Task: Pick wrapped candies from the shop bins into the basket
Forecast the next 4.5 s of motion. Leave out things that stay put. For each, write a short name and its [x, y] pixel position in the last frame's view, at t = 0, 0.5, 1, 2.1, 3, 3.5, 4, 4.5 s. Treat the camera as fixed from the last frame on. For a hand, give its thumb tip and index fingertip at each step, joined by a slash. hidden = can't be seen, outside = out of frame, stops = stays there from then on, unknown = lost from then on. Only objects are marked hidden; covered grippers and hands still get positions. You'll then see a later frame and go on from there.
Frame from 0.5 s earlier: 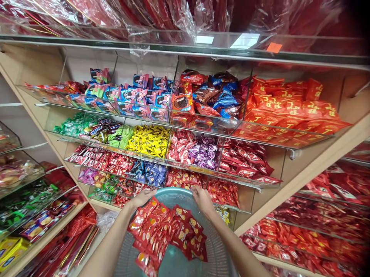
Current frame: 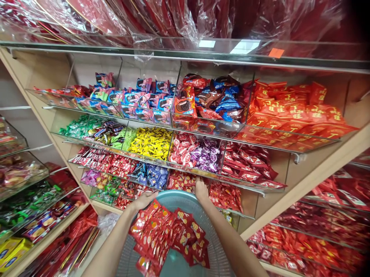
red candy packet: hidden [197, 186] [196, 200] [199, 224] hidden hidden hidden hidden
red candy packet: hidden hidden hidden hidden [186, 182] [189, 189] [185, 213] hidden
right hand: [195, 186]/[197, 179] [202, 186]/[197, 184] [205, 201]/[204, 205] [203, 209]/[203, 213] [184, 183]/[190, 180] [186, 193]/[190, 190] [186, 216]/[186, 208] [187, 191]/[186, 189]

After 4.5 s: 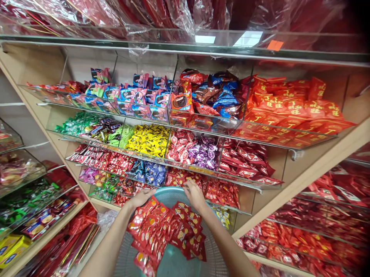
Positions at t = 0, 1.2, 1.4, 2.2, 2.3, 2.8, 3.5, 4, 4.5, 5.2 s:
red candy packet: hidden [187, 182] [188, 186] [187, 229] [187, 228] [204, 227] [200, 224] hidden hidden hidden
red candy packet: hidden hidden hidden hidden hidden hidden hidden hidden [195, 183] [190, 202]
right hand: [185, 188]/[184, 187] [186, 178]/[187, 181] [192, 184]/[192, 187] [191, 223]/[195, 227] [192, 221]/[195, 225] [207, 216]/[210, 220] [206, 213]/[205, 212] [197, 187]/[193, 185] [196, 184]/[194, 186] [198, 196]/[197, 201]

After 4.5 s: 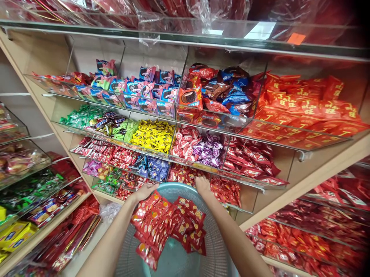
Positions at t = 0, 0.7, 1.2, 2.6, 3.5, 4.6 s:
red candy packet: [197, 179] [193, 198] [179, 220] hidden hidden hidden
right hand: [199, 181]/[196, 183] [201, 193]/[200, 197] [185, 213]/[184, 217] [193, 185]/[191, 187] unknown

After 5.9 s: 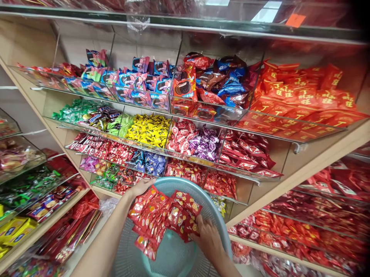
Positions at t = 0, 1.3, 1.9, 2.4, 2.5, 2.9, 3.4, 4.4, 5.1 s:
red candy packet: hidden hidden hidden hidden hidden [182, 170] [189, 192] [189, 224] [189, 218]
right hand: [196, 233]/[196, 218] [191, 235]/[192, 217] [188, 176]/[185, 174] [179, 171]/[179, 170] [180, 170]/[180, 170] [182, 169]/[182, 169] [196, 190]/[196, 193] [195, 221]/[199, 225] [195, 203]/[196, 201]

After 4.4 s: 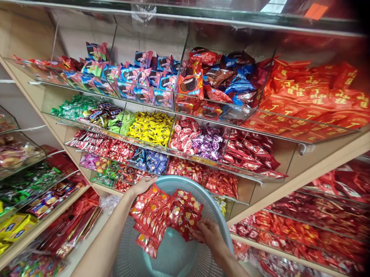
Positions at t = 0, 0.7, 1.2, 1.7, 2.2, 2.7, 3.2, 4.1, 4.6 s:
teal plastic basket: hidden [172, 233] [172, 230] [171, 230] [172, 231] [172, 232] [172, 231] [172, 229] [173, 224]
red candy packet: hidden hidden hidden [177, 167] [189, 173] [186, 193] [185, 195] hidden hidden
right hand: [198, 220]/[201, 224] [198, 203]/[198, 201] [177, 168]/[173, 164] [176, 166]/[174, 166] [189, 169]/[187, 171] [192, 189]/[194, 193] [190, 192]/[192, 196] [194, 169]/[194, 167] [186, 157]/[189, 154]

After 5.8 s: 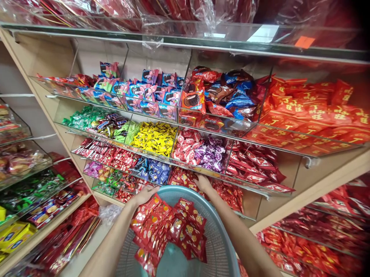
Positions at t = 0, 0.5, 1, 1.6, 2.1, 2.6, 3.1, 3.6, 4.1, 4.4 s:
red candy packet: hidden [201, 180] [204, 205] [201, 215] [202, 216] hidden hidden hidden hidden hidden
red candy packet: hidden hidden hidden hidden hidden hidden [199, 181] [201, 189] [188, 221] [187, 224]
right hand: [194, 180]/[193, 175] [202, 178]/[199, 174] [211, 201]/[210, 195] [208, 215]/[204, 209] [210, 216]/[207, 210] [201, 186]/[197, 186] [201, 182]/[198, 182] [206, 190]/[205, 193] [192, 219]/[193, 219] [192, 221]/[193, 222]

